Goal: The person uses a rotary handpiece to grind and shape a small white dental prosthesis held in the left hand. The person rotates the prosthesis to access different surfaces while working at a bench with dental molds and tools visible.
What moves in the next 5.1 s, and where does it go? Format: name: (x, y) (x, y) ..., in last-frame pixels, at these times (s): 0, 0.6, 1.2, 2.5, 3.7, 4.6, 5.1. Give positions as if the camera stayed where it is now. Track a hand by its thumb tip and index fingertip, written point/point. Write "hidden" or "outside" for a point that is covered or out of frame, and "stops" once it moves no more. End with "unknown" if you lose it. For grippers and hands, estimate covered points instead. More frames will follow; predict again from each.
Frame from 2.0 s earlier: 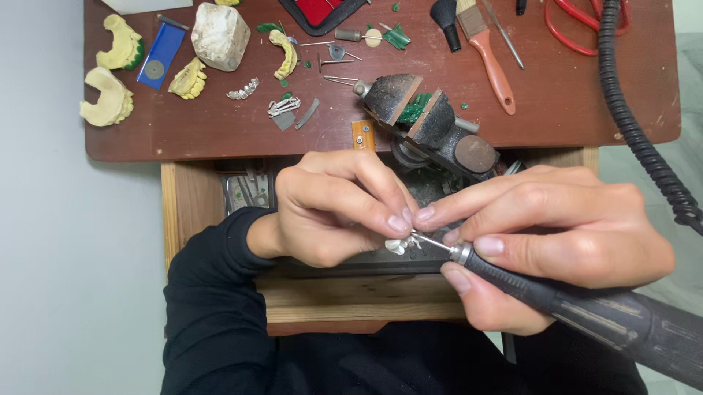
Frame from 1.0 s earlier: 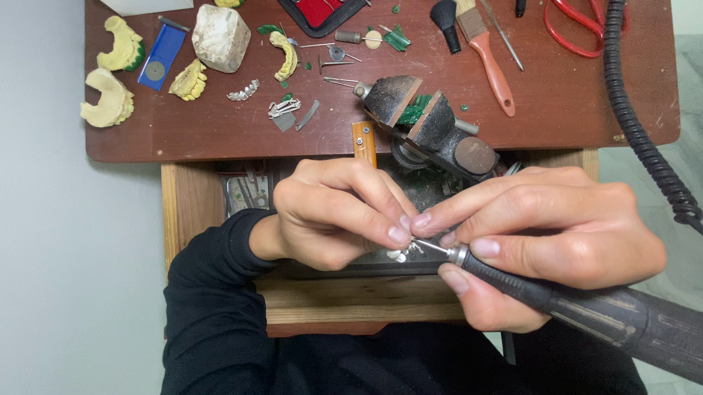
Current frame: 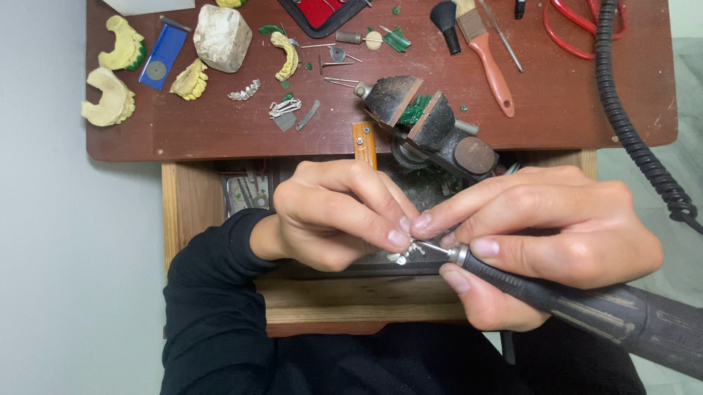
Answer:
small silvery-white dental prosthesis: (404, 253) (405, 258) (406, 257) (408, 258) (408, 256) (401, 237) (402, 240)
dark gray rotary handpiece: (580, 307) (588, 297) (580, 309) (589, 289) (579, 311) (589, 294) (581, 303)
left hand: (402, 240)/(399, 242) (403, 251)/(400, 248) (403, 244)/(403, 245) (406, 242)/(405, 246) (401, 241)/(404, 244) (388, 245)/(389, 224) (392, 248)/(391, 227)
right hand: (450, 268)/(494, 254) (465, 272)/(504, 255) (450, 270)/(488, 258) (471, 266)/(512, 253) (450, 268)/(488, 256) (474, 267)/(512, 248) (453, 271)/(498, 249)

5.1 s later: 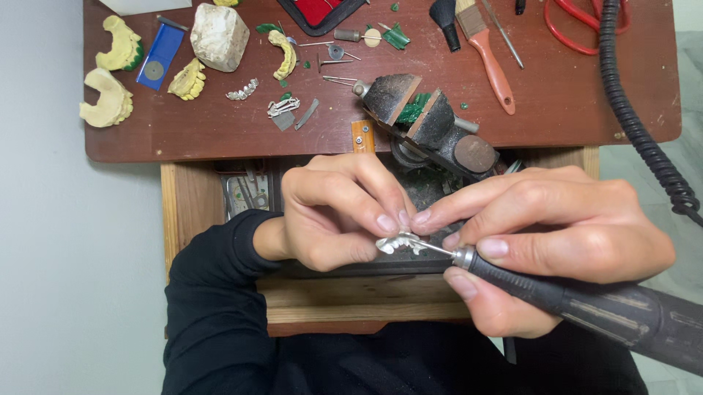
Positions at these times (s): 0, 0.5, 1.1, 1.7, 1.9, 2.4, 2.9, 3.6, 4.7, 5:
small silvery-white dental prosthesis: (400, 241) (400, 245) (401, 246) (402, 248) (403, 251) (403, 250) (402, 247) (374, 292) (336, 253) (332, 249)
dark gray rotary handpiece: (582, 306) (575, 313) (575, 316) (576, 317) (584, 306) (579, 312) (581, 310) (585, 299) (615, 213) (613, 220)
left hand: (390, 250)/(389, 228) (395, 243)/(393, 236) (398, 246)/(394, 236) (400, 243)/(395, 237) (397, 251)/(393, 242) (404, 237)/(395, 241) (398, 243)/(393, 238) (396, 248)/(390, 234) (320, 239)/(317, 236) (319, 250)/(329, 252)
right hand: (452, 273)/(497, 251) (441, 262)/(484, 253) (442, 259)/(484, 254) (443, 266)/(488, 253) (458, 268)/(503, 255) (449, 269)/(488, 253) (454, 266)/(496, 255) (462, 256)/(505, 245) (504, 160)/(566, 156) (497, 179)/(559, 160)

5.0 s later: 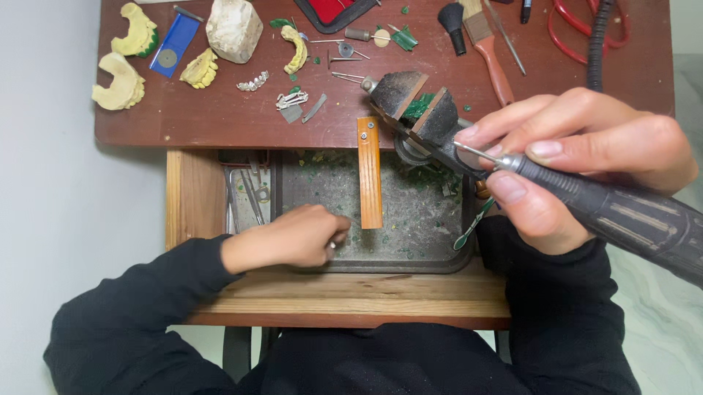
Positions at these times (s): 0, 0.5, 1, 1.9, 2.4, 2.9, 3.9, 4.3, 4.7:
small silvery-white dental prosthesis: (333, 245) (420, 161) (417, 206) (412, 217) (412, 215) (416, 215) (416, 219) stops
dark gray rotary handpiece: (610, 211) (627, 226) (594, 284) (573, 291) (568, 287) (572, 290) (575, 281) (577, 280) (574, 286)
left hand: (320, 246)/(330, 247) (418, 181)/(421, 111) (411, 210)/(406, 197) (409, 213)/(402, 211) (411, 207)/(405, 209) (414, 206)/(409, 208) (414, 204)/(410, 211) stops
right hand: (502, 171)/(561, 153) (517, 211)/(577, 171) (469, 244)/(512, 222) (444, 242)/(495, 227) (435, 227)/(485, 221) (442, 223)/(495, 224) (446, 229)/(487, 221) (445, 225)/(485, 219) (441, 228)/(485, 226)

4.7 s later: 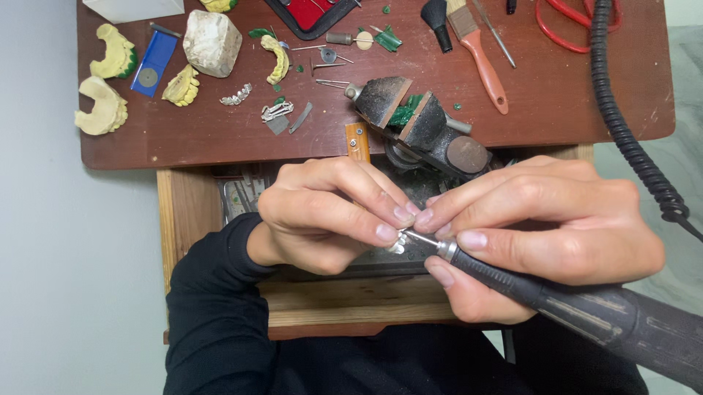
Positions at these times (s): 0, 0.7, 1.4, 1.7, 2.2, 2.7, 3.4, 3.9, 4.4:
small silvery-white dental prosthesis: (399, 241) (402, 240) (395, 248) (393, 248) (393, 249) (395, 256) stops
dark gray rotary handpiece: (568, 308) (584, 307) (565, 320) (563, 320) (572, 319) (569, 327) (579, 316) (573, 334) (563, 331)
left hand: (398, 227)/(390, 235) (395, 241)/(386, 234) (390, 235)/(387, 242) (391, 231)/(387, 242) (384, 231)/(382, 243) (387, 240)/(382, 250) (379, 248)/(385, 251) (386, 254)/(383, 254) (379, 245)/(386, 252)
right hand: (428, 247)/(472, 246) (459, 264)/(498, 245) (427, 257)/(475, 254) (425, 258)/(471, 254) (440, 256)/(484, 259) (443, 264)/(480, 263) (447, 265)/(488, 259) (450, 266)/(486, 269) (434, 263)/(476, 261)

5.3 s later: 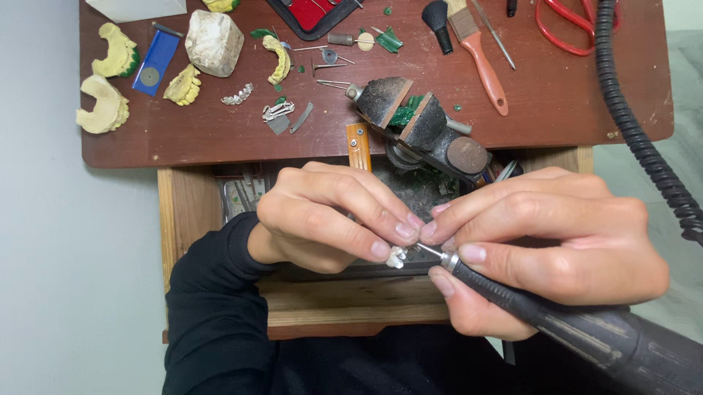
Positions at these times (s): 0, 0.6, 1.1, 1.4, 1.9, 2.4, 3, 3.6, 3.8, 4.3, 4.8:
dark gray rotary handpiece: (566, 326) (580, 324) (567, 328) (572, 325) (569, 329) (570, 332) (569, 330) (585, 334) (587, 333) (579, 337) (572, 336)
left hand: (387, 243)/(389, 251) (389, 246)/(386, 252) (386, 242)/(391, 252) (391, 241)/(389, 251) (392, 245)/(394, 254) (398, 238)/(397, 253) (396, 239)/(395, 254) (397, 246)/(394, 251) stops
right hand: (439, 262)/(478, 259) (456, 266)/(489, 262) (436, 259)/(477, 256) (452, 266)/(487, 259) (440, 261)/(484, 260) (438, 260)/(481, 258) (439, 259)/(481, 260) (462, 274)/(502, 267) (464, 269)/(502, 265) (457, 274)/(487, 270) (442, 269)/(485, 267)

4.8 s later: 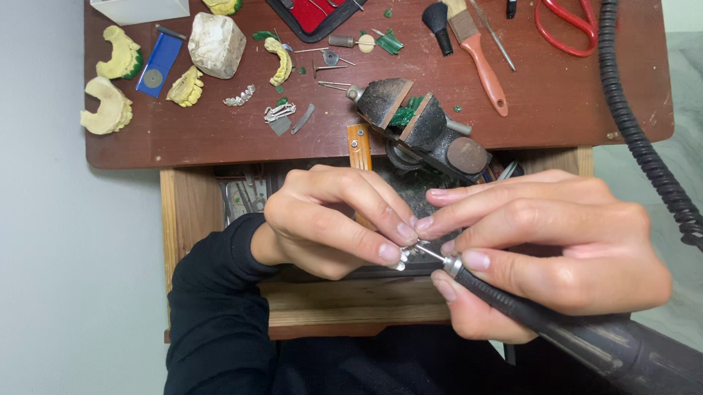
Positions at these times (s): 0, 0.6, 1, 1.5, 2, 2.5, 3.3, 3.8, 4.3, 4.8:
small silvery-white dental prosthesis: (406, 256) (405, 259) (403, 261) (405, 260) (405, 260) (398, 255) (400, 254) (399, 258) (399, 272) (402, 270)
dark gray rotary handpiece: (569, 334) (573, 325) (584, 323) (578, 317) (578, 311) (594, 280) (580, 278) (576, 287) (586, 295) (579, 305)
left hand: (398, 249)/(396, 256) (402, 260)/(394, 254) (401, 257)/(392, 258) (398, 267)/(392, 257) (403, 265)/(394, 257) (393, 262)/(390, 242) (394, 260)/(391, 240) (392, 265)/(386, 247) (385, 284)/(385, 268) (391, 279)/(388, 269)
right hand: (441, 267)/(483, 265) (448, 267)/(482, 264) (469, 280)/(499, 266) (454, 260)/(493, 260) (450, 266)/(485, 256) (469, 270)/(509, 252) (445, 260)/(487, 247) (445, 266)/(479, 249) (465, 274)/(500, 259) (447, 270)/(483, 256)

